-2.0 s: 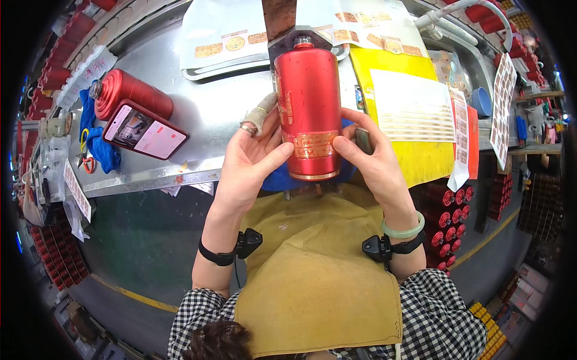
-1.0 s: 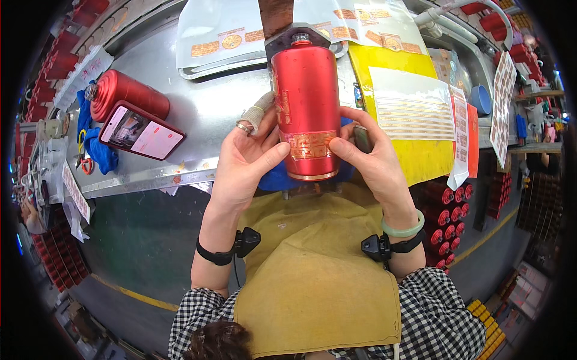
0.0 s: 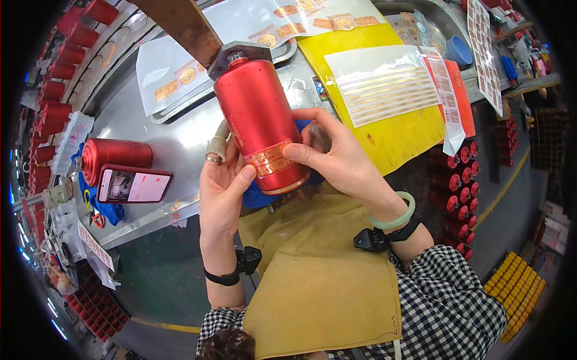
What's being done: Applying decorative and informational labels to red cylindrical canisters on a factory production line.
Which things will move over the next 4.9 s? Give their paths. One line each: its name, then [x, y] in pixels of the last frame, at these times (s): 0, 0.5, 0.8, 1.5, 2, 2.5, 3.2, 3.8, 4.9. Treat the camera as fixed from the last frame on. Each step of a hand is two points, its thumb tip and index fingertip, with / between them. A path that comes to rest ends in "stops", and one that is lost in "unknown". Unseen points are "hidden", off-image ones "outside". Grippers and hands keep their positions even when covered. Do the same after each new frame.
dark green scraper card: [319, 137] [328, 134] [315, 131] [304, 104] [291, 174] [320, 162] [321, 168] [320, 167] [302, 158]
left hand: [255, 164]/[231, 122] [256, 165]/[223, 124] [282, 186]/[247, 152] [280, 178]/[282, 157] [284, 175]/[238, 141] [283, 156]/[226, 102] [290, 160]/[223, 97] [289, 159]/[226, 99] [299, 187]/[232, 112]
right hand: [282, 152]/[292, 121] [295, 140]/[298, 116] [321, 121]/[318, 99] [317, 108]/[303, 88] [314, 173]/[299, 168] [311, 162]/[313, 137] [301, 170]/[314, 149] [297, 171]/[314, 151] [331, 147]/[324, 130]

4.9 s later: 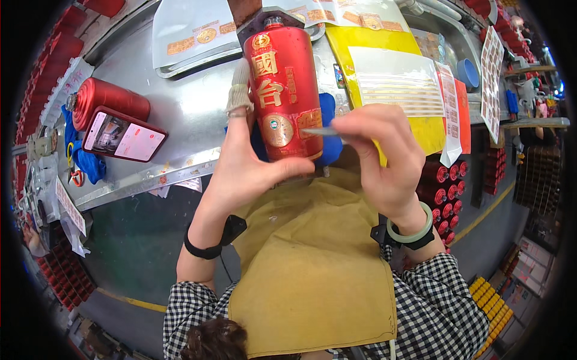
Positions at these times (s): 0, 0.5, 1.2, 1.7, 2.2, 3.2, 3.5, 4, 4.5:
dark green scraper card: [325, 132] [333, 141] [317, 172] [342, 140] [352, 139] [349, 120] [344, 117] [348, 115] [353, 115]
left hand: [310, 164]/[253, 74] [292, 172]/[306, 168] [285, 153]/[293, 135] [278, 159]/[291, 155] [296, 159]/[255, 101] [241, 110]/[247, 79] [251, 126]/[241, 85] [267, 131]/[248, 82] [270, 131]/[253, 85]
right hand: [355, 127]/[353, 109] [358, 153]/[348, 136] [348, 171]/[337, 163] [360, 140]/[355, 129] [367, 138]/[364, 122] [318, 117]/[330, 83] [311, 121]/[321, 85] [314, 122]/[317, 86] [319, 124]/[321, 86]

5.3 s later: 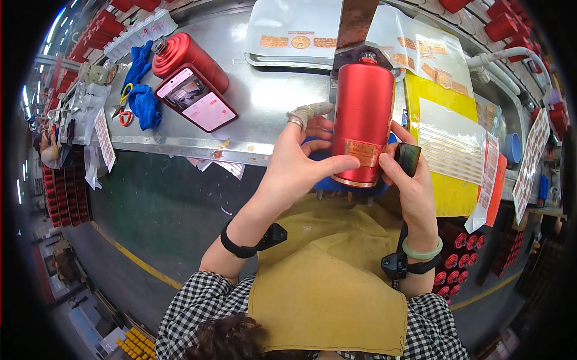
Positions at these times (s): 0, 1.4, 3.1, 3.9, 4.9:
dark green scraper card: [408, 159] [399, 155] [398, 159] hidden [354, 158]
left hand: [357, 164]/[331, 111] [340, 151]/[335, 116] [339, 150]/[327, 113] [346, 179]/[342, 135] [352, 178]/[336, 132]
right hand: [379, 157]/[389, 125] [371, 155]/[381, 122] [365, 158]/[381, 126] unknown

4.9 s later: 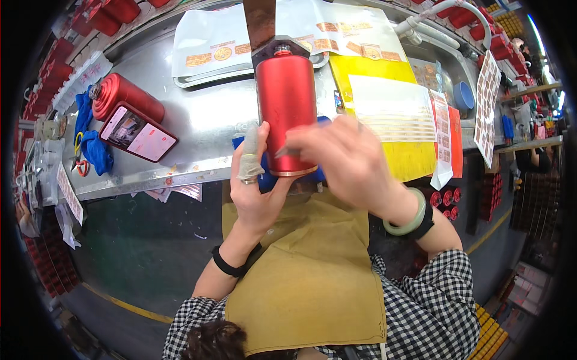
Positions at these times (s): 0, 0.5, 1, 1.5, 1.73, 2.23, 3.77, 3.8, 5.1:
red bottle with gold labels: [288, 112] [287, 114] [287, 111] [289, 111] [287, 115] [288, 110] [285, 119] [283, 122] [286, 114]
dark green scraper card: [287, 150] [306, 81] [342, 91] [284, 128] hidden hidden [330, 151] [329, 152] [334, 139]
left hand: [297, 170]/[266, 131] [294, 168]/[255, 125] [301, 166]/[316, 133] [298, 168]/[262, 128] [301, 168]/[256, 126] [287, 167]/[255, 121] [287, 170]/[258, 113] [286, 172]/[256, 115] [292, 160]/[260, 105]
right hand: [310, 158]/[299, 142] [322, 87]/[314, 78] [347, 97]/[348, 80] [306, 157]/[294, 141] [296, 129]/[286, 112] [305, 160]/[293, 151] [299, 152]/[312, 139] [298, 156]/[310, 144] [315, 131]/[310, 132]

